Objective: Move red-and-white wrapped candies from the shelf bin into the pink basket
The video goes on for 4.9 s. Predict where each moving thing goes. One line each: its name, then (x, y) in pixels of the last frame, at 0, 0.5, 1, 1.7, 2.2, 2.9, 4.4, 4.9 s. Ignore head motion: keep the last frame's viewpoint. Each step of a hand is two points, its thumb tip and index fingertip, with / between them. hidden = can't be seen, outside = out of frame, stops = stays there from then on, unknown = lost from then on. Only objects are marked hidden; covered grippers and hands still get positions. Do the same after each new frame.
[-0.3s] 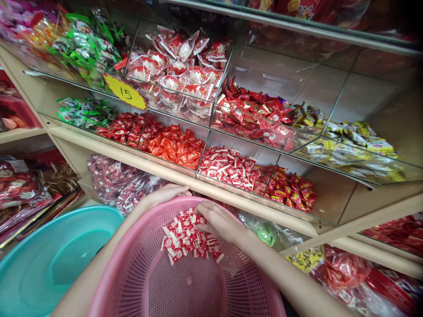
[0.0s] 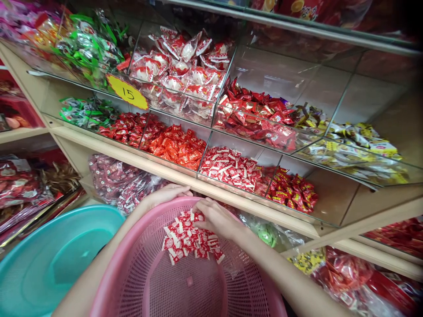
right hand: (193, 225)/(194, 216) (186, 233)/(186, 225) (188, 228)/(189, 221) (230, 173)/(232, 168) (232, 179)/(234, 174) (236, 178)/(237, 174) (218, 239)/(217, 244) (220, 236)/(216, 240)

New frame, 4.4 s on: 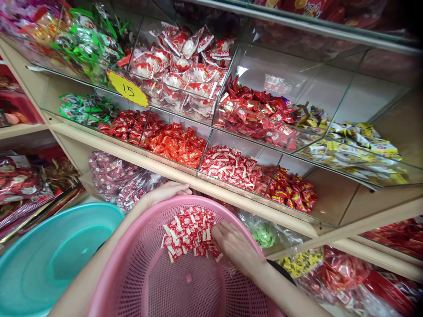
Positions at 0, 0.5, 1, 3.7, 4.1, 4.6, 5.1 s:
right hand: (217, 237)/(216, 242) (219, 234)/(215, 238) (221, 235)/(221, 238) (213, 235)/(211, 235) (212, 234)/(211, 233) (211, 237)/(211, 232) (207, 235)/(212, 228)

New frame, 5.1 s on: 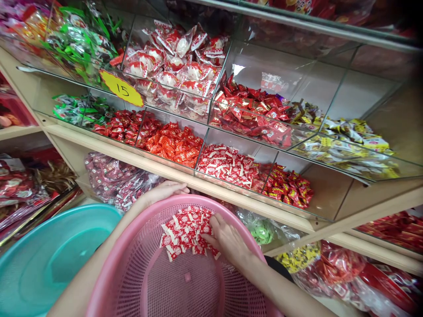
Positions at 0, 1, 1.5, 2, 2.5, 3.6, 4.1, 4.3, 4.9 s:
red-and-white wrapped candy: hidden hidden (237, 168) (219, 216) (209, 222) hidden hidden hidden hidden
right hand: (205, 234)/(211, 226) (238, 170)/(234, 168) (239, 173)/(235, 168) (218, 221)/(215, 217) (210, 226)/(210, 228) (218, 203)/(216, 205) (242, 175)/(243, 173) stops

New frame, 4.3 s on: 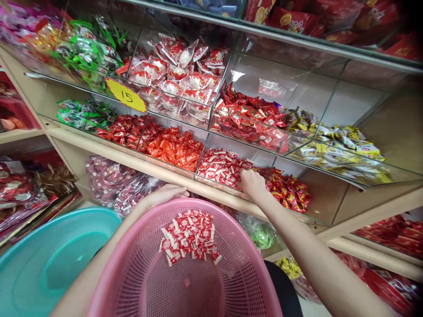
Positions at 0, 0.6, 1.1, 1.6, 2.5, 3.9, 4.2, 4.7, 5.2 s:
red-and-white wrapped candy: hidden hidden hidden (210, 184) (182, 211) hidden hidden hidden hidden
right hand: (242, 180)/(241, 177) (243, 181)/(240, 176) (239, 184)/(241, 178) (214, 189)/(215, 186) (183, 217)/(181, 215) (243, 171)/(238, 165) (236, 166)/(238, 163) (231, 177)/(227, 177) (240, 176)/(230, 175)

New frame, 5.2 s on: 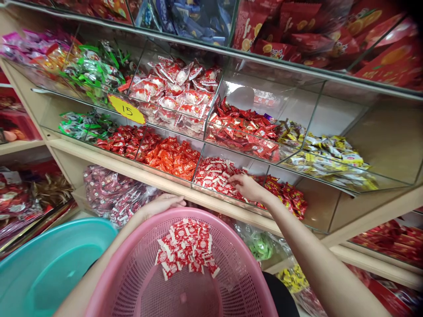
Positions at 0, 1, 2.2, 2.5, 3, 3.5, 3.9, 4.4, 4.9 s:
small bunch of red-and-white wrapped candies: hidden hidden hidden (231, 184) (197, 216) (201, 218) (203, 212) (199, 216) (191, 218)
right hand: (237, 185)/(227, 183) (230, 189)/(226, 185) (230, 191)/(226, 190) (231, 188)/(232, 187) (196, 222)/(195, 217) (200, 223)/(199, 220) (200, 218)/(197, 210) (198, 219)/(195, 214) (192, 220)/(187, 214)

